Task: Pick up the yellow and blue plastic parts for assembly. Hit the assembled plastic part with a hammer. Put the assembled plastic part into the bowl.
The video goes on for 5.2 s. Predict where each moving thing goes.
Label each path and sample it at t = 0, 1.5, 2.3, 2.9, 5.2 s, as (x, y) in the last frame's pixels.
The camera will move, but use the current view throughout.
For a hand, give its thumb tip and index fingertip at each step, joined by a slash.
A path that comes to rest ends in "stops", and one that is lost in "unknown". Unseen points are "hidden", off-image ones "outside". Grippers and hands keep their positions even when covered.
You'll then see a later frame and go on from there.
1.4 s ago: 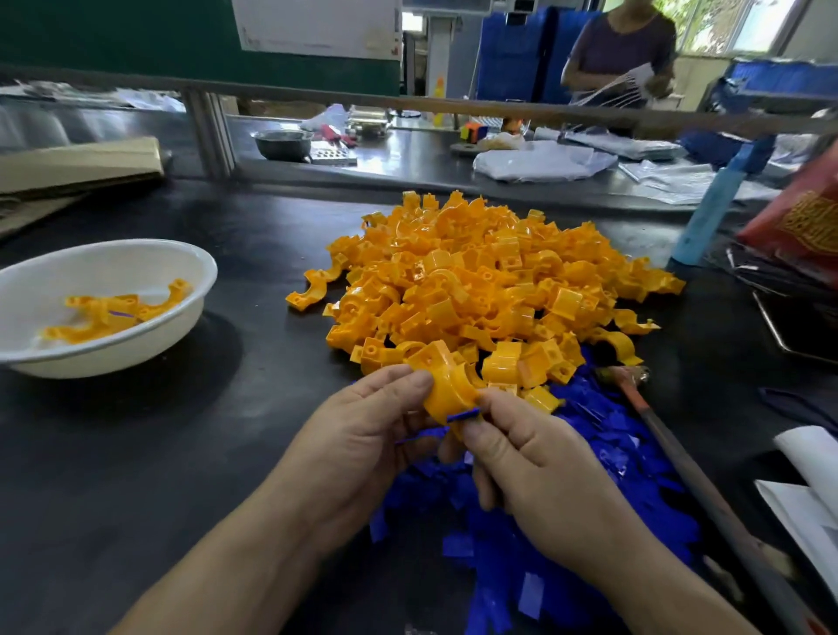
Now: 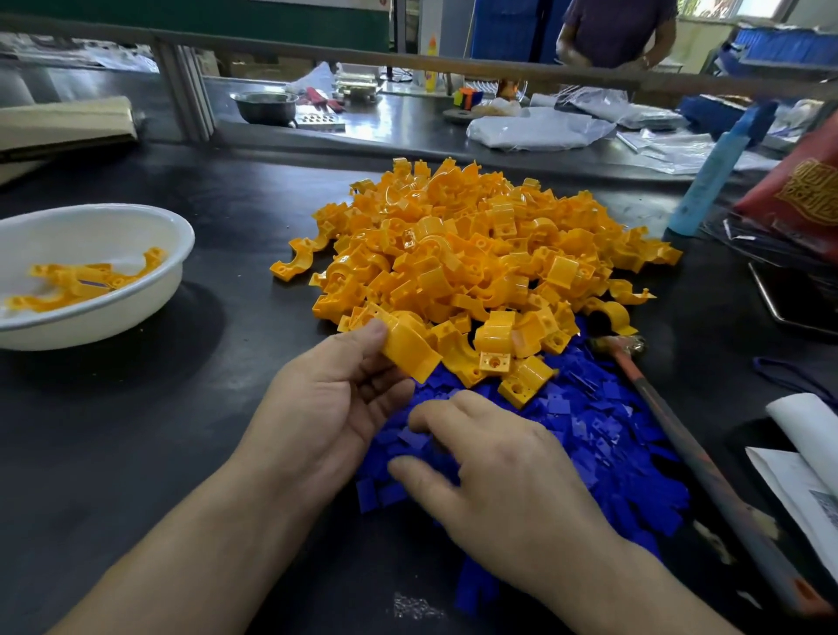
hammer: (698, 461) (698, 461) (698, 461) (678, 435) hidden
yellow plastic pipe clamp: (406, 347) (445, 423) (379, 389) (302, 397) hidden
small blue plastic plate: hidden (452, 374) (397, 354) (316, 389) hidden
left hand: (383, 327)/(411, 335) (460, 383)/(462, 373) (386, 342)/(401, 349) (325, 410)/(294, 386) unknown
right hand: (384, 465)/(396, 420) (463, 385)/(456, 364) (496, 360)/(492, 323) (668, 457)/(667, 418) unknown

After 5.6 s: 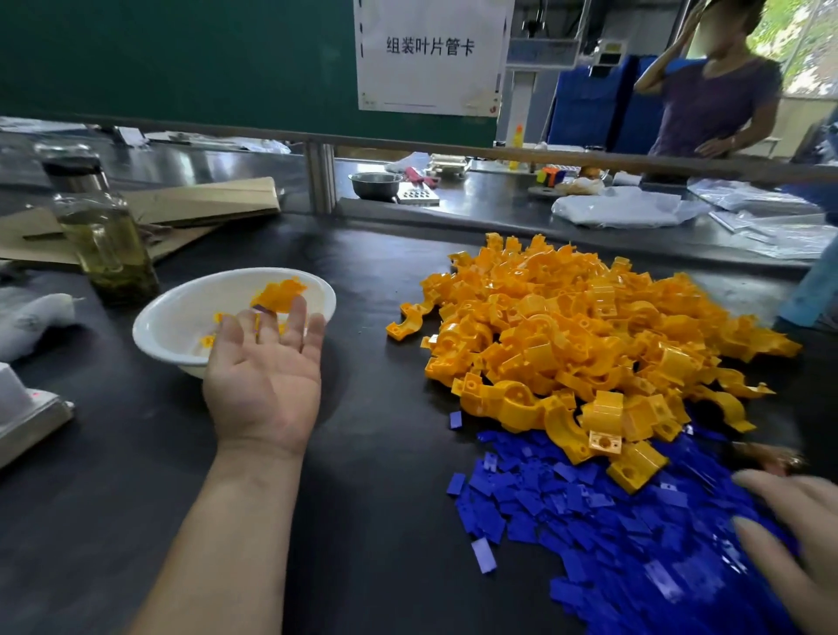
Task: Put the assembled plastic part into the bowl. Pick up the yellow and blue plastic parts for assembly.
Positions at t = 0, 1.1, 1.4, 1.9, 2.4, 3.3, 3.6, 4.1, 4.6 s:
yellow plastic pipe clamp: (636, 466) (610, 489) (579, 511) (593, 466) (546, 446) (519, 468) (521, 468) (535, 486) (549, 499)

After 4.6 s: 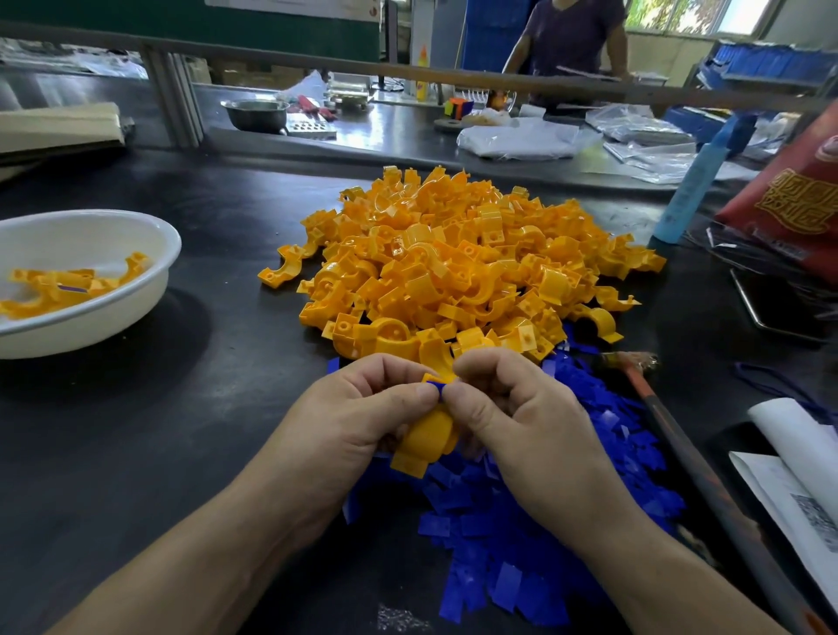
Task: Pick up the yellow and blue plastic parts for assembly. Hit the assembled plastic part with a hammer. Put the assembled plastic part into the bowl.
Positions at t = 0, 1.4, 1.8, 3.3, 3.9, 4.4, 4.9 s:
hammer: (703, 474) (703, 474) (693, 459) (342, 432) hidden hidden (687, 461)
yellow plastic pipe clamp: (427, 435) (285, 416) (284, 405) (301, 397) hidden hidden hidden
small blue plastic plate: (437, 388) (309, 392) (300, 394) (312, 387) hidden hidden hidden
left hand: (441, 392)/(443, 389) (301, 365)/(306, 380) (298, 431)/(266, 393) (295, 409)/(273, 404) unknown
right hand: (450, 392)/(441, 372) (640, 402)/(644, 365) (696, 492)/(697, 453) (397, 445)/(380, 405) unknown

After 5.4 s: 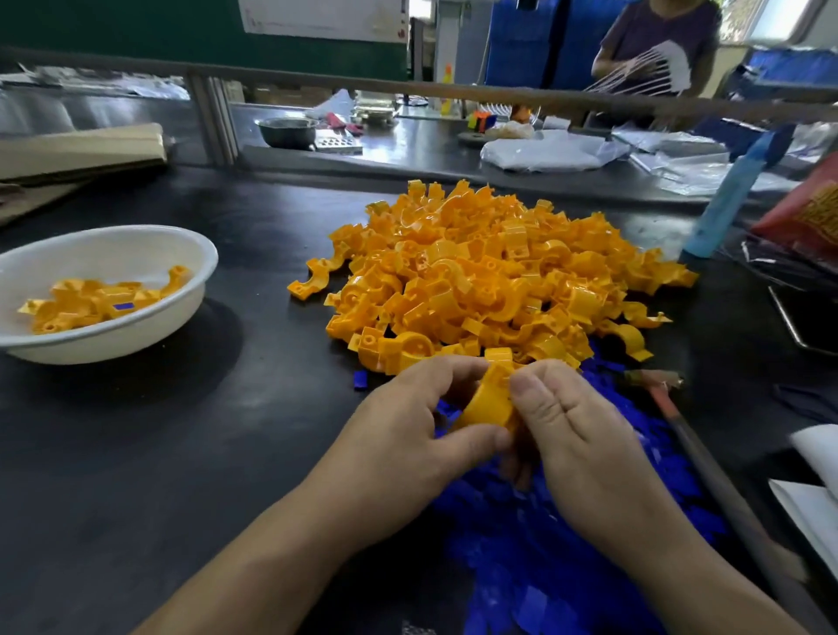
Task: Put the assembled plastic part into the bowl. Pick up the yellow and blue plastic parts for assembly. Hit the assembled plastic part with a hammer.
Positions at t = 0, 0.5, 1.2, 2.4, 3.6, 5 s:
hammer: (723, 487) (723, 487) (723, 487) (723, 487) (725, 479) (402, 431)
yellow plastic pipe clamp: (490, 397) (422, 408) (441, 422) (467, 446) (306, 415) (342, 415)
small blue plastic plate: hidden hidden (489, 401) (479, 404) (315, 403) (353, 406)
left hand: (506, 425)/(499, 359) (429, 358)/(436, 361) (459, 392)/(440, 372) (474, 399)/(481, 403) (328, 429)/(303, 396) (353, 420)/(341, 390)
right hand: (519, 376)/(494, 410) (465, 465)/(489, 438) (500, 405)/(478, 394) (492, 404)/(472, 388) (718, 502)/(704, 450) (421, 453)/(409, 387)

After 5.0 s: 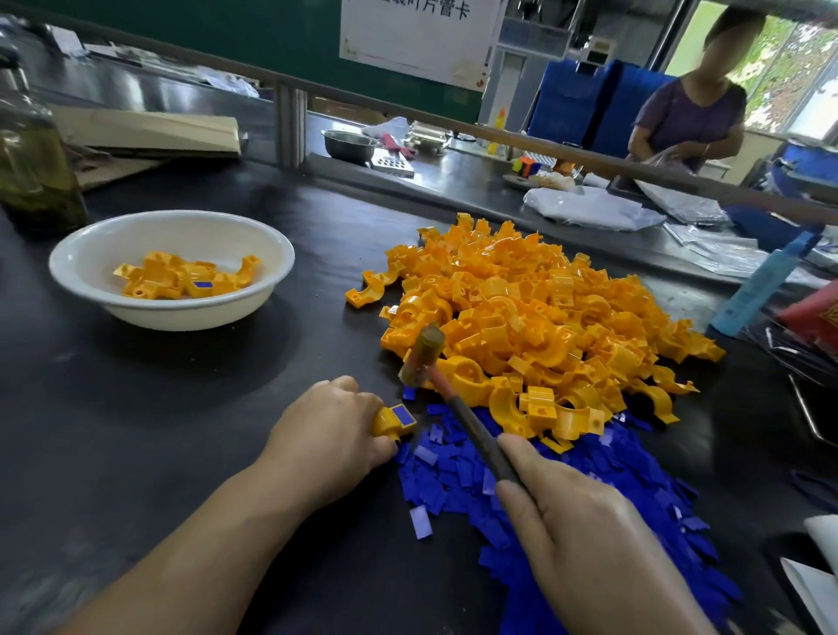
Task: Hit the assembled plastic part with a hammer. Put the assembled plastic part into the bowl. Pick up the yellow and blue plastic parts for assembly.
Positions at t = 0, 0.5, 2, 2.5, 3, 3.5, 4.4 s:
hammer: (487, 445) (652, 386) (727, 513) stops
yellow plastic pipe clamp: hidden hidden (534, 415) (534, 424) (546, 433) (475, 439) (482, 463)
left hand: (404, 428)/(392, 399) (403, 429)/(390, 397) (477, 391)/(484, 396) (505, 426)/(510, 425) (555, 449)/(541, 374) (492, 438)/(494, 409) (498, 450)/(493, 420)
right hand: (489, 468)/(483, 408) (648, 419)/(644, 379) (526, 421)/(519, 417) (532, 428)/(525, 381) (549, 456)/(545, 415) (531, 563)/(538, 461) (554, 453)/(557, 475)

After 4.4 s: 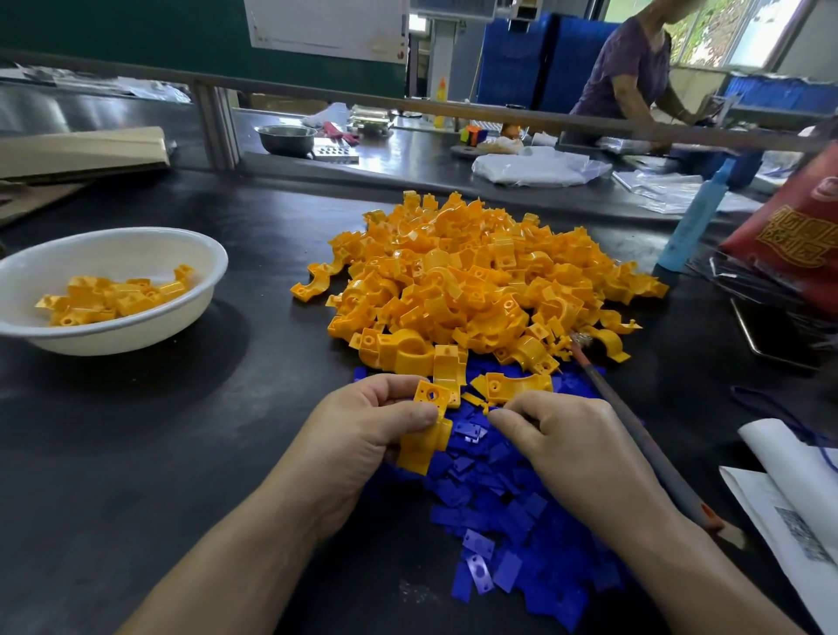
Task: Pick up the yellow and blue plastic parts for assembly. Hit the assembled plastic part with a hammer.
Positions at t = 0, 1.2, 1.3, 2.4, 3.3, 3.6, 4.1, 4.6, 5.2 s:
hammer: (639, 435) (639, 435) (639, 435) (639, 435) (632, 425) (644, 410) (461, 449) (427, 453) (403, 446)
yellow plastic pipe clamp: (424, 428) (445, 444) (445, 444) (451, 452) (330, 412) stops
small blue plastic plate: hidden (467, 414) (467, 414) (462, 417) (339, 404) (335, 396) (344, 393) (339, 391) (332, 382)
left hand: (435, 413)/(432, 386) (459, 432)/(456, 390) (457, 430)/(453, 391) (456, 426)/(469, 405) (325, 380)/(325, 385) (341, 420)/(306, 395) (343, 404)/(322, 379) stops
right hand: (489, 407)/(498, 427) (477, 410)/(457, 410) (481, 407)/(462, 404) (477, 421)/(459, 398) (634, 432)/(640, 395) (654, 430)/(647, 398) (487, 494)/(471, 474) (452, 474)/(436, 453) (421, 470)/(412, 435)

